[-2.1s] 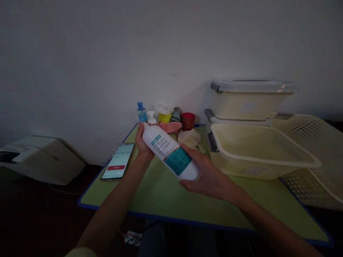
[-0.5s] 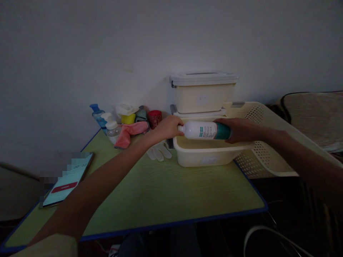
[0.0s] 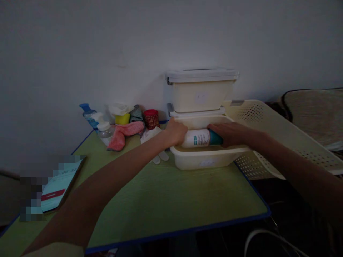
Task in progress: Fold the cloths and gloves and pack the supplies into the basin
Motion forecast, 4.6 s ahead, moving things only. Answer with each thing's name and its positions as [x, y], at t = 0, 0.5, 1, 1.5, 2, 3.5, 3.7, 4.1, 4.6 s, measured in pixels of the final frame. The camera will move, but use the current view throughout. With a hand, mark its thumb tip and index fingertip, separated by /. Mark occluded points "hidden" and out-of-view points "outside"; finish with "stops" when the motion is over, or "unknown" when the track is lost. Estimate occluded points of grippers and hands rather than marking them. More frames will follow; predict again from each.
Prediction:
white bottle with teal label: [200, 138] [200, 141] [200, 144] [200, 144] [200, 142] [200, 143] [200, 143] [198, 145] [198, 145]
left hand: [180, 137]/[180, 135] [180, 141]/[182, 138] [181, 150]/[186, 142] [188, 152]/[187, 141] [186, 150]/[188, 135] unknown
right hand: [221, 142]/[209, 132] [219, 146]/[205, 136] [216, 148]/[207, 141] [213, 150]/[205, 145] [213, 148]/[205, 136] [217, 148]/[203, 137] [216, 148]/[202, 137] [213, 141]/[200, 133] [146, 145]/[143, 142]

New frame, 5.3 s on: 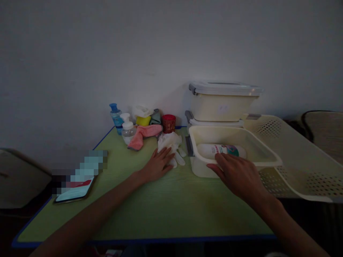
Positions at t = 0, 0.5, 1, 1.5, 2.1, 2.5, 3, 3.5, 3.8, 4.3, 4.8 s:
white rubber glove: [173, 150] [173, 150] [173, 154] [157, 152] [158, 156] stops
pink cloth: [144, 134] [144, 134] [144, 134] [144, 134] [149, 133] [150, 134] [155, 143] [161, 139] stops
yellow sponge: [143, 121] [143, 121] [143, 121] [143, 121] [143, 121] [143, 121] [143, 121] [143, 121] [143, 121] [152, 120] [155, 113]
white wipe cloth: [143, 111] [143, 111] [143, 111] [143, 111] [143, 111] [143, 111] [143, 111] [143, 111] [143, 111] [147, 114] [157, 104]
left hand: [172, 165]/[175, 154] [172, 166]/[174, 157] [170, 164]/[172, 161] [148, 145]/[146, 138] [145, 149]/[146, 146] [147, 149]/[148, 142] [154, 149]/[147, 153] [152, 144]/[153, 142] [149, 141]/[150, 139] [154, 126]/[152, 118] [154, 117]/[157, 110]
right hand: [209, 162]/[216, 164] [211, 172]/[217, 175] [167, 194]/[162, 193] [162, 163]/[159, 158] [160, 168]/[157, 170] [159, 171]/[158, 172] [159, 171]/[157, 170] stops

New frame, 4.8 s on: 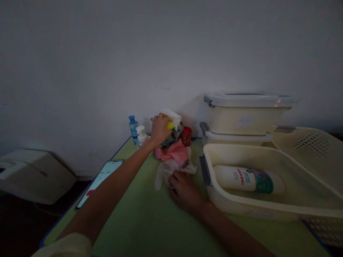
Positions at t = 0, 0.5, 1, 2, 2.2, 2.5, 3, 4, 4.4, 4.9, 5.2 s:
yellow sponge: [169, 126] [169, 144] [172, 173] [172, 174] [174, 174] [173, 175] [172, 174] [173, 172] [172, 173] [171, 176] [172, 171]
gray-green cloth: [174, 133] [176, 153] [164, 151] stops
white wipe cloth: [171, 117] [179, 139] [175, 138] stops
left hand: [168, 129]/[171, 123] [172, 151]/[171, 133] [176, 191]/[174, 158] unknown
right hand: [171, 188]/[169, 185] [172, 188]/[169, 185] [179, 168]/[178, 166] [176, 173]/[175, 164] [179, 170]/[176, 163] [178, 171]/[176, 162] [179, 171]/[176, 162] [179, 169]/[177, 160] [178, 169]/[175, 161] [176, 172]/[172, 166] [179, 171]/[180, 163]

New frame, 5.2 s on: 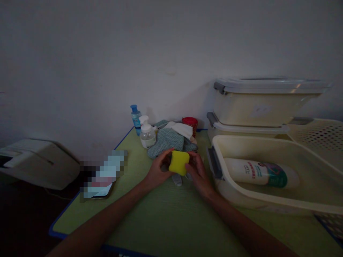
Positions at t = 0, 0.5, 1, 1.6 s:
yellow sponge: [179, 163] [180, 159] [178, 159] [174, 152]
left hand: [178, 170]/[174, 149] [178, 173]/[175, 154] [170, 166]/[173, 155] [173, 161]/[168, 149]
right hand: [186, 163]/[187, 155] [184, 163]/[188, 154] [183, 183]/[187, 156] [314, 207]/[315, 196]

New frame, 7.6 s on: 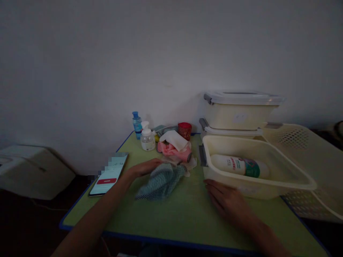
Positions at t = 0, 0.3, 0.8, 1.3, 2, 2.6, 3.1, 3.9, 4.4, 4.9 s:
gray-green cloth: [162, 181] [170, 173] [176, 164] [159, 184] [155, 181] [172, 185] [169, 185] [155, 180] [159, 146] [163, 193]
left hand: [165, 164]/[164, 168] [173, 156]/[175, 161] [178, 150]/[179, 154] unknown
right hand: [212, 191]/[203, 188] [208, 191]/[201, 189] [197, 194]/[189, 189] [166, 179]/[167, 166] [171, 172]/[177, 173] [178, 169]/[177, 164] [186, 155]/[181, 161] [190, 149]/[185, 151] [214, 153]/[206, 151] [217, 225]/[199, 226]

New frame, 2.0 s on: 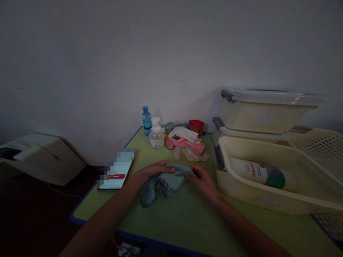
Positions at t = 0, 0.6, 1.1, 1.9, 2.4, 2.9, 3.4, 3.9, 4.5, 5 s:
gray-green cloth: [165, 183] [183, 188] [181, 188] [168, 184] [184, 150] [175, 196] [175, 197] [176, 196] stops
left hand: [176, 175]/[175, 171] [166, 162]/[172, 158] [162, 155]/[159, 158] [134, 135]/[136, 136] [107, 130]/[114, 128] [125, 222]/[137, 213] [174, 169]/[176, 158] [167, 171]/[163, 158] [173, 191]/[175, 175] [170, 205]/[174, 185]
right hand: [183, 174]/[188, 176] [191, 172]/[189, 165] [199, 157]/[193, 162] [209, 152]/[203, 154] [250, 162]/[238, 158] [236, 241]/[214, 238] [176, 172]/[169, 157] [184, 173]/[188, 160] [178, 195]/[173, 177] [178, 216]/[178, 191]

